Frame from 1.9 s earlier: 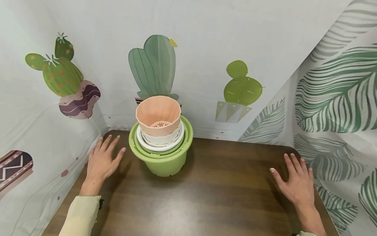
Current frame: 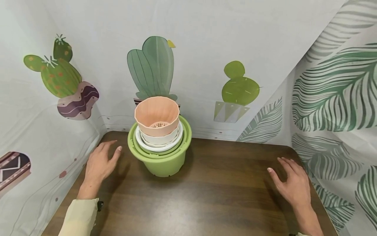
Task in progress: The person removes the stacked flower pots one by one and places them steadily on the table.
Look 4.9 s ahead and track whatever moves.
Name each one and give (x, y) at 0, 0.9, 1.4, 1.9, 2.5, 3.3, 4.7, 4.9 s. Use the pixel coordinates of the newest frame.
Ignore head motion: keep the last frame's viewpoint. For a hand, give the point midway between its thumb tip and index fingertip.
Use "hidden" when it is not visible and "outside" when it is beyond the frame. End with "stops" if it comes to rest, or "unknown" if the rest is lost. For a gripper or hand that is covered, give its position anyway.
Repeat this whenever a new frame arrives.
left hand: (117, 144) (118, 140) (119, 138) (123, 136) (126, 133) (131, 133) stops
right hand: (276, 165) (268, 156) (263, 151) (256, 146) (246, 143) (233, 139) (207, 134) (203, 132)

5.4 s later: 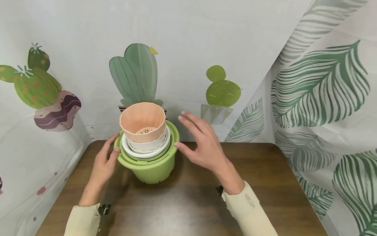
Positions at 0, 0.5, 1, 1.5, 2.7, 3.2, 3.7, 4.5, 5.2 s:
right hand: (178, 131) (166, 130) (155, 131) (151, 131) (153, 133) (153, 132) (153, 131) (153, 129) (155, 126)

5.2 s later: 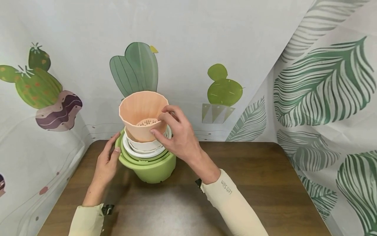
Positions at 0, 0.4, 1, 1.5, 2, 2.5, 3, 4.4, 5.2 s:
small peach plastic flower pot: (144, 116) (146, 113) (150, 110) (159, 109) (171, 110) (180, 111) (188, 111) (200, 124) (200, 131)
right hand: (155, 126) (158, 123) (162, 121) (171, 123) (183, 124) (191, 125) (198, 125) (207, 137) (207, 144)

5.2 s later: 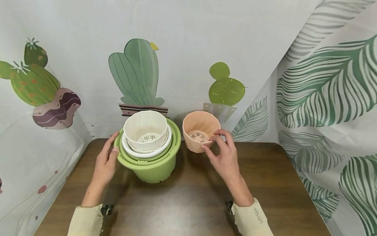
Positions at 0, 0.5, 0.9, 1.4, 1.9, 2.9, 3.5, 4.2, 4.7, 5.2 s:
small peach plastic flower pot: (201, 131) (201, 135) (202, 138) (199, 141) stops
right hand: (207, 144) (207, 148) (207, 150) (205, 153) (205, 154) (203, 151) (202, 144) (195, 141) (190, 140) (183, 139)

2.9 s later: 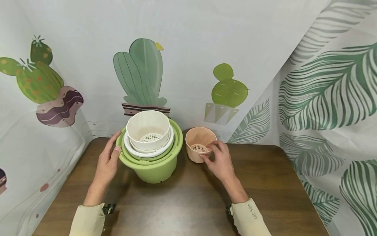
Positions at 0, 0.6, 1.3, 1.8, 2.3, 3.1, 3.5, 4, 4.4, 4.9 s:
right hand: (205, 152) (204, 145) (198, 142) (192, 141) (186, 139) (174, 139) (168, 139) (161, 140) (158, 141) (158, 142)

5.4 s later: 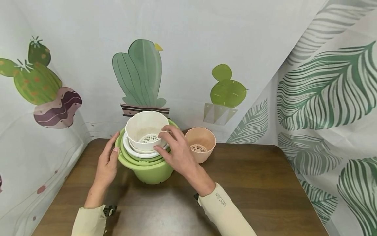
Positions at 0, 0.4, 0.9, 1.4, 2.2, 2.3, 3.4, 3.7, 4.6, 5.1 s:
small white faceted flower pot: (147, 132) (147, 132) (147, 130) (148, 129) (149, 125) (150, 124) (170, 120) (176, 121) (195, 124) (201, 127)
right hand: (157, 143) (157, 143) (157, 143) (158, 141) (159, 138) (160, 138) (180, 137) (185, 138) (203, 143) (209, 148)

